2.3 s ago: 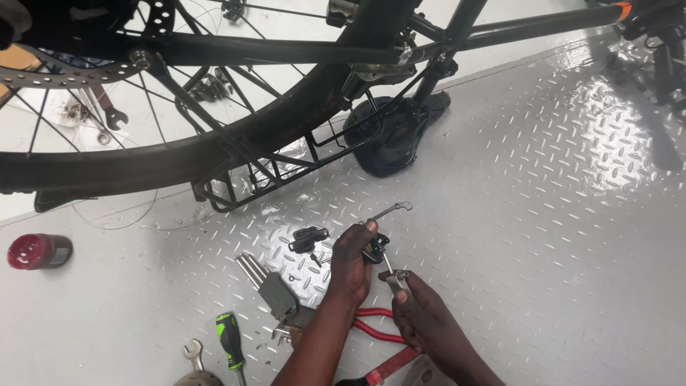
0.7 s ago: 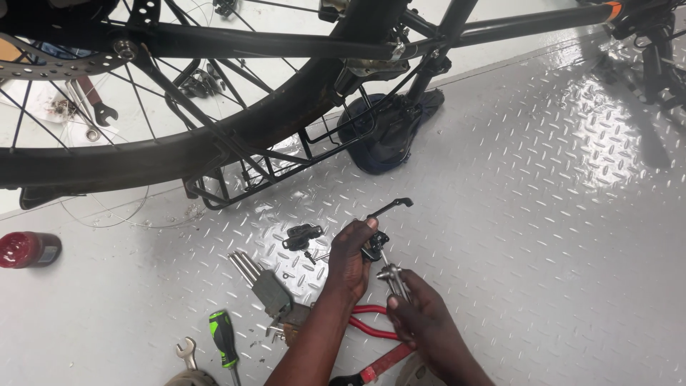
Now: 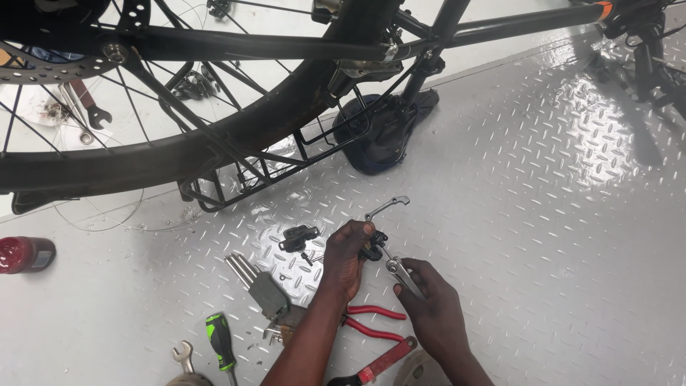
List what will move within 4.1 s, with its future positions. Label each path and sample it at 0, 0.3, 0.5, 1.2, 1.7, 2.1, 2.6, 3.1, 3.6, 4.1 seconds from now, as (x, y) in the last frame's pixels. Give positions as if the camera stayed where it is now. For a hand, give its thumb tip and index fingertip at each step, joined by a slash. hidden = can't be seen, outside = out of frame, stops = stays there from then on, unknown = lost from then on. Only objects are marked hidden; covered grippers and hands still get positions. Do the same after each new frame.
black disc brake caliper: (373, 246) (376, 247) (374, 248) (354, 246) (372, 254) (376, 247) (387, 237) (416, 215) (425, 218) (433, 211)
silver folding hex multi-tool: (404, 278) (404, 279) (404, 282) (408, 287) (429, 312) stops
black caliper mounting bracket: (387, 205) (392, 208) (393, 211) (375, 267) stops
left hand: (373, 227)/(370, 232) (378, 231)/(372, 236) (380, 237)/(375, 236) (355, 229)/(352, 233) (382, 237)/(376, 239) (375, 219)/(381, 234) (378, 222)/(390, 214) (399, 231)/(398, 203) (400, 244)/(405, 213) (405, 222)/(413, 200)
right hand: (398, 286)/(397, 266) (400, 289)/(398, 269) (399, 289)/(398, 268) (404, 286)/(401, 275) (386, 259)/(381, 233) (389, 253)/(389, 229) (414, 241)/(413, 222) (437, 232)/(445, 210) (447, 231)/(454, 209) (460, 229)/(472, 203)

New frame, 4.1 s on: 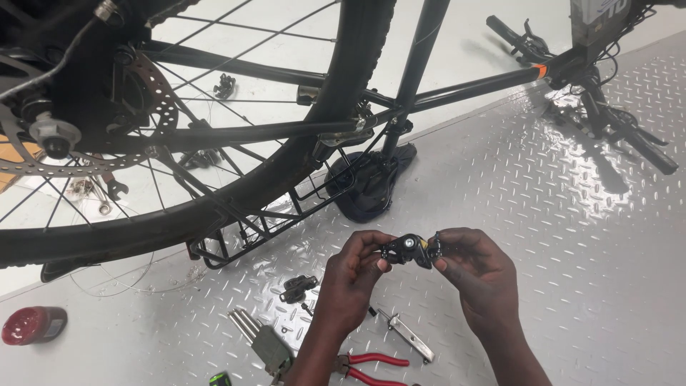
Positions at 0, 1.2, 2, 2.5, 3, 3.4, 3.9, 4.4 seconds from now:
black disc brake caliper: (411, 250) (207, 141) (172, 84) (186, 74) (231, 70) (215, 62) (186, 57) (170, 60)
left hand: (386, 261)/(391, 242) (202, 189)/(173, 172) (168, 143)/(156, 128) (199, 142)/(135, 112) (242, 109)/(208, 88) (248, 131)/(192, 101) (224, 112)/(157, 87) (210, 100)/(145, 84)
right hand: (436, 264)/(443, 240) (235, 122)/(211, 89) (186, 49)/(159, 22) (203, 46)/(197, 11) (233, 44)/(224, 2) (214, 29)/outside (184, 22)/outside (154, 27)/outside

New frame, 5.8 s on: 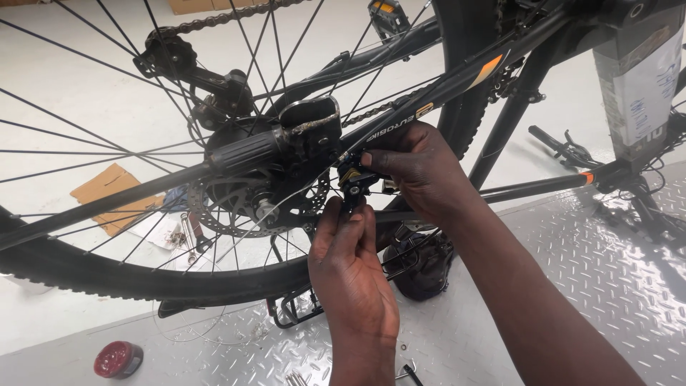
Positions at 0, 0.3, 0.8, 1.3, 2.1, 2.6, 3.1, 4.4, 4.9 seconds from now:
black disc brake caliper: (355, 180) (357, 181) (364, 188) (367, 208) (364, 205) (374, 248) (374, 251) (389, 272) (392, 255)
left hand: (358, 218)/(342, 197) (358, 223)/(345, 196) (355, 240)/(335, 213) (357, 241)/(344, 219) (383, 221)/(382, 205) (393, 235)/(388, 217) (393, 239)/(382, 230) (394, 304)/(418, 233) (381, 293)/(375, 233)
right hand: (357, 162)/(353, 148) (360, 161)/(361, 151) (374, 171)/(369, 153) (373, 192)/(366, 175) (395, 203)/(358, 209) (397, 203)/(359, 213) (403, 222)/(362, 223) (465, 240)/(370, 229) (467, 242)/(366, 233)

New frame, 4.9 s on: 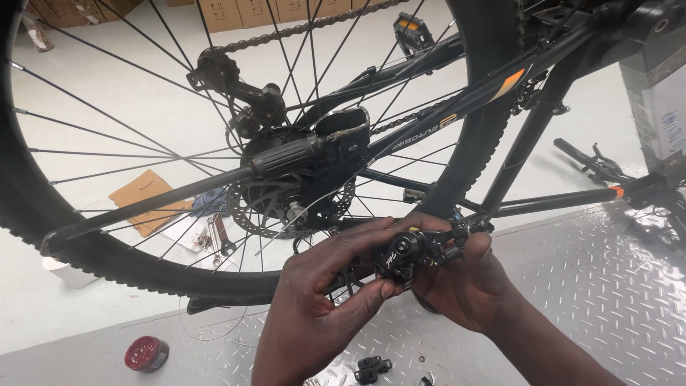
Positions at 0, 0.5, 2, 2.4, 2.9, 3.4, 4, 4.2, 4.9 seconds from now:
black disc brake caliper: (413, 253) (380, 246) (374, 301) (341, 316) (297, 336) outside outside outside (261, 382)
left hand: (402, 288)/(397, 231) (352, 270)/(351, 240) (354, 303)/(354, 296) (359, 309)/(339, 297) (312, 364)/(310, 317) outside outside outside outside/(271, 352)
right hand: (485, 241)/(387, 233) (426, 241)/(361, 226) (388, 300)/(378, 295) (360, 317)/(352, 313) (325, 365)/(298, 322) outside (157, 360)/(129, 354) (164, 359)/(138, 355) (290, 364)/(277, 343)

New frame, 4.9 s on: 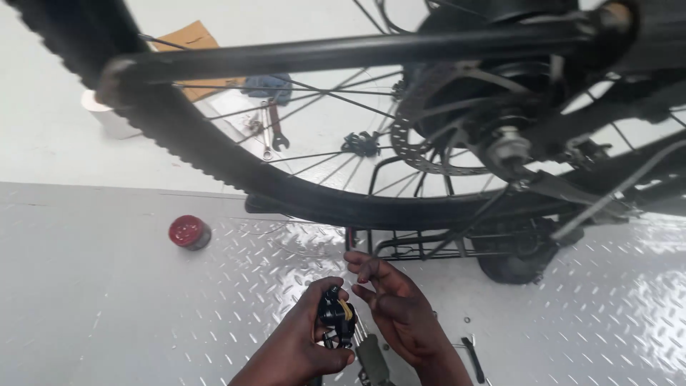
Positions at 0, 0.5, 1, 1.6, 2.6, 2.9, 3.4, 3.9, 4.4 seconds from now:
black disc brake caliper: (337, 317) (377, 324) (367, 329) (357, 335) (353, 344) (344, 321) (355, 333) (343, 326) (341, 326)
left hand: (350, 357)/(349, 288) (383, 365)/(387, 290) (376, 371)/(374, 280) (372, 384)/(366, 306) outside/(369, 313) (349, 352)/(347, 296) (352, 364)/(361, 309) (345, 343)/(354, 319) (343, 341)/(358, 316)
right hand: (376, 311)/(367, 285) (409, 317)/(389, 292) (395, 322)/(370, 299) (395, 319)/(380, 296) (389, 324)/(382, 307) (388, 332)/(361, 296) (405, 315)/(372, 298) (400, 341)/(352, 332) (381, 316)/(355, 326)

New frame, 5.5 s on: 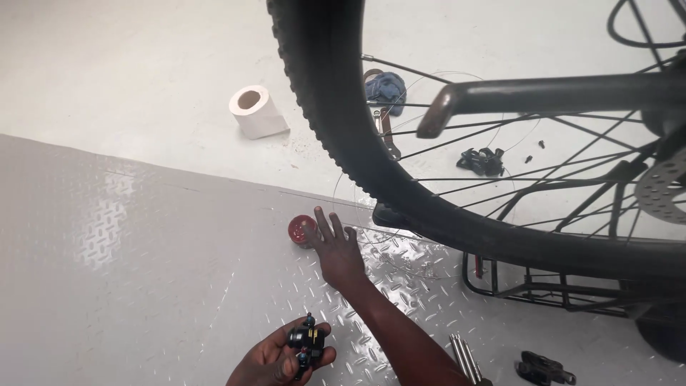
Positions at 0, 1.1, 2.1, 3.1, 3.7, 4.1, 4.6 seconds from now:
black disc brake caliper: (308, 341) (341, 332) hidden hidden outside outside outside
left hand: (292, 360)/(313, 318) (330, 347)/(346, 311) unknown
right hand: (334, 253)/(306, 225) (353, 273)/(333, 239) unknown

